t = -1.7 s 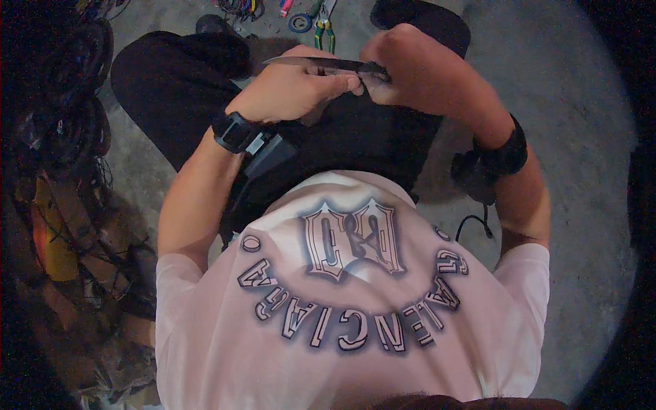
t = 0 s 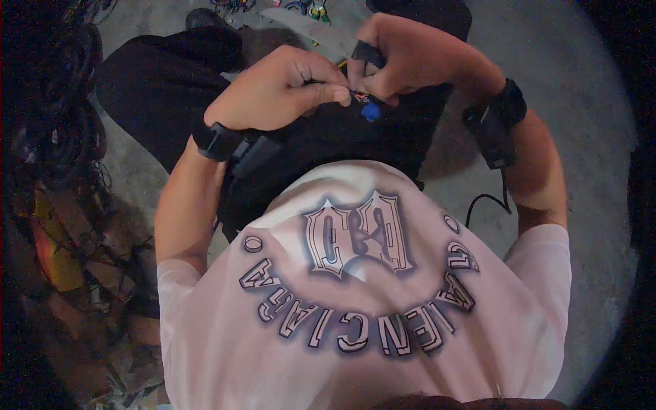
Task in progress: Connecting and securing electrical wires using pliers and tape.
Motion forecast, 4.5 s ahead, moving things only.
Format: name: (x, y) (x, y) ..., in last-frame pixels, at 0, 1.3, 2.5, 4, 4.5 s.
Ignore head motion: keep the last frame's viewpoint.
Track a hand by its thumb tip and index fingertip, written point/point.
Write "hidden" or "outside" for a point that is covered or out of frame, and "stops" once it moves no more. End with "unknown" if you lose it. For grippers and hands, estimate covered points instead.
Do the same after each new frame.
knife with black handle: (361, 49) (354, 61) (313, 167) (337, 151) (337, 151)
black cable with blue connectors: (361, 98) (364, 120) (293, 147) (326, 134) (322, 128)
left hand: (342, 97)/(336, 100) (341, 124)/(348, 112) (284, 159)/(294, 165) (320, 147)/(323, 154) (315, 142)/(316, 150)
right hand: (371, 89)/(366, 88) (367, 109)/(367, 106) (331, 200)/(327, 174) (355, 184)/(356, 164) (351, 179)/(352, 171)

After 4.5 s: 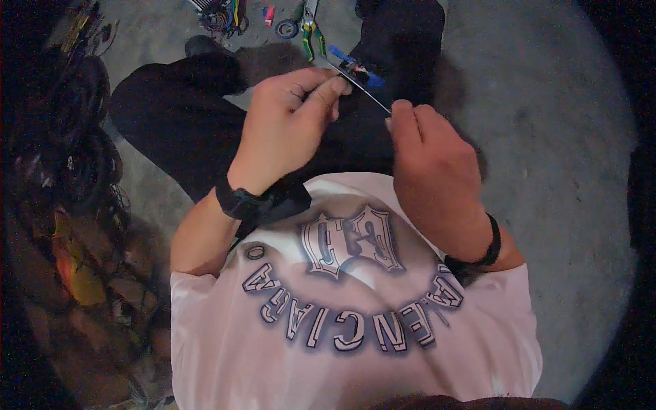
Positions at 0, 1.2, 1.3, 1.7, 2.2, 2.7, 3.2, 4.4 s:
knife with black handle: (375, 99) (412, 79) (415, 57) (369, 60) (340, 158) (335, 155) (327, 113) (357, 143)
black cable with blue connectors: (353, 72) (367, 61) (369, 63) (375, 74) (355, 136) (370, 180) (371, 149) (375, 153)
left hand: (343, 88)/(343, 103) (356, 67)/(361, 79) (360, 69)/(363, 79) (363, 82)/(364, 88) (345, 166)/(348, 172) (358, 187)/(357, 180) (357, 157)/(357, 153) (366, 165)/(369, 156)
right hand: (395, 140)/(396, 127) (426, 116)/(427, 104) (434, 95)/(439, 75) (380, 78)/(387, 61) (364, 163)/(369, 150) (375, 175)/(373, 157) (371, 144)/(378, 123) (382, 163)/(388, 146)

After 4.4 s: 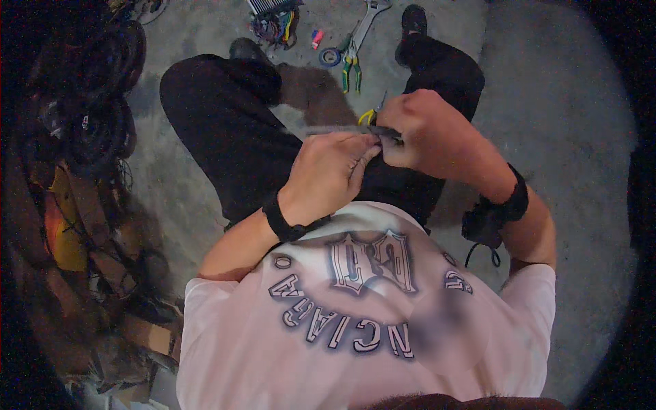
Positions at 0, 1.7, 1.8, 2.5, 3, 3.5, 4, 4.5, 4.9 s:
knife with black handle: (361, 130) (377, 86) (377, 86) (343, 126) (337, 137) (364, 154) (385, 159) (401, 124) (385, 139)
black cable with blue connectors: (379, 142) (377, 116) (377, 117) (355, 117) hidden hidden hidden hidden hidden
left hand: (369, 155)/(373, 147) (358, 142)/(372, 116) (356, 143)/(370, 116) (347, 138)/(352, 141) (345, 160)/(355, 158) (373, 178)/(380, 176) (398, 184)/(398, 182) (425, 153)/(419, 155) (403, 170)/(401, 168)
right hand: (387, 153)/(394, 135) (387, 125)/(395, 106) (383, 124)/(393, 104) (365, 141)/(367, 125) (372, 159)/(373, 142) (403, 171)/(405, 162) (425, 173)/(426, 165) (442, 158)/(446, 135) (426, 171)/(431, 148)

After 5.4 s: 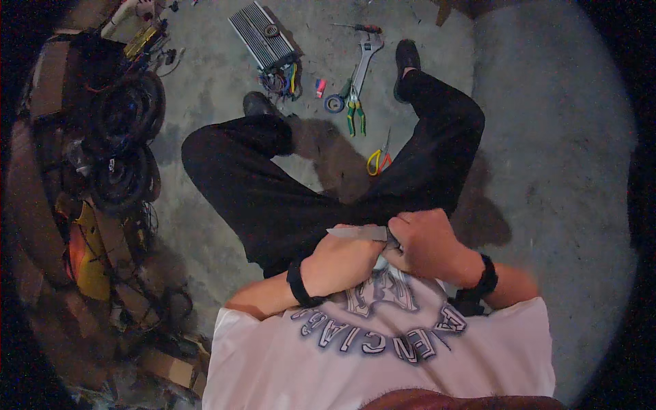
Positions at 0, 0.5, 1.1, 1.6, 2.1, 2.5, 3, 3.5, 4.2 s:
knife with black handle: (369, 233) (389, 238) (368, 254) (420, 216) (381, 190) (358, 191) (364, 203) (383, 179) (376, 165)
black cable with blue connectors: hidden (387, 266) (374, 256) (362, 247) (343, 230) (330, 231) (333, 218) (352, 200) (347, 181)
left hand: (368, 256)/(375, 249) (376, 266)/(387, 250) (363, 279)/(366, 272) (350, 257)/(355, 248) (331, 240)/(338, 230) (317, 240)/(322, 229) (320, 218)/(325, 221) (336, 207)/(336, 196) (338, 185)/(336, 185)
right hand: (389, 253)/(401, 237) (387, 260)/(404, 248) (382, 274)/(393, 264) (406, 235)/(411, 236) (368, 204)/(375, 196) (349, 205)/(355, 200) (349, 229)/(351, 217) (363, 209)/(364, 202) (357, 189)/(359, 185)

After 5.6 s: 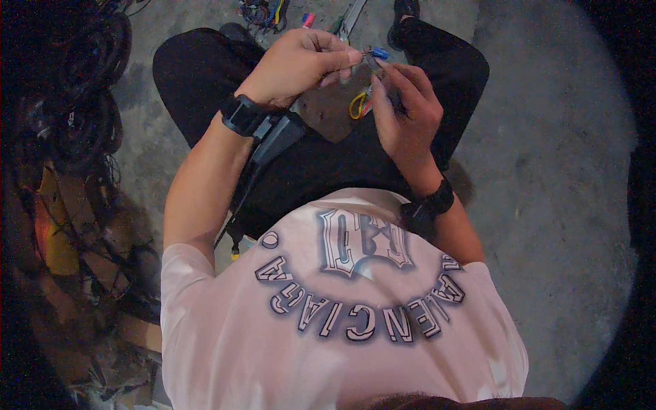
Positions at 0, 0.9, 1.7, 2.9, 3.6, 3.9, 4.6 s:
knife with black handle: (379, 72) (433, 57) (409, 75) (433, 71) (461, 63) (429, 75) (427, 69)
black cable with blue connectors: (368, 53) (392, 59) (401, 67) (454, 64) (441, 57) (445, 57) (449, 53)
left hand: (356, 58)/(354, 63) (384, 64)/(379, 70) (391, 76)/(382, 80) (450, 66)/(446, 70) (434, 56)/(430, 67) (434, 58)/(431, 65) (437, 58)/(437, 62)
right hand: (375, 92)/(379, 68) (402, 79)/(403, 70) (399, 81)/(409, 68) (438, 86)/(456, 72) (454, 79)/(461, 66) (447, 87)/(454, 66) (443, 81)/(451, 61)

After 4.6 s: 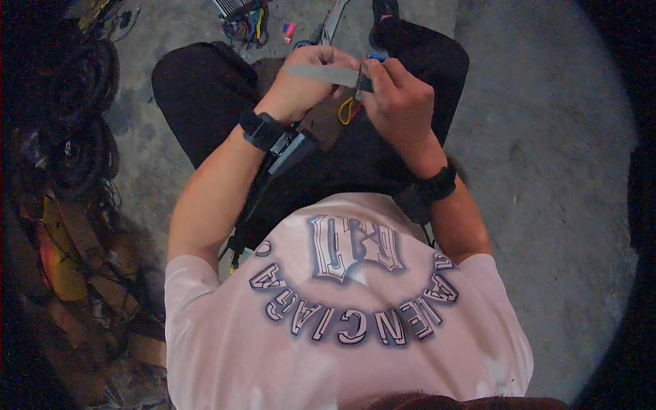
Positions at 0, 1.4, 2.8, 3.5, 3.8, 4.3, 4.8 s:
knife with black handle: (343, 78) (355, 57) (372, 47) (351, 41) (345, 34) (324, 39) (282, 36)
black cable with blue connectors: (369, 58) (353, 59) (337, 54) (318, 51) (309, 48) (296, 50) (256, 51)
left hand: (355, 65)/(358, 69) (339, 61)/(342, 67) (323, 60)/(326, 57) (311, 58)/(313, 58) (304, 59)/(305, 55) (290, 59)/(294, 60) (251, 56)/(255, 60)
right hand: (364, 88)/(367, 66) (350, 70)/(357, 67) (358, 71)/(365, 62) (340, 64)/(349, 56) (329, 56)/(336, 45) (315, 55)/(321, 45) (273, 55)/(283, 44)

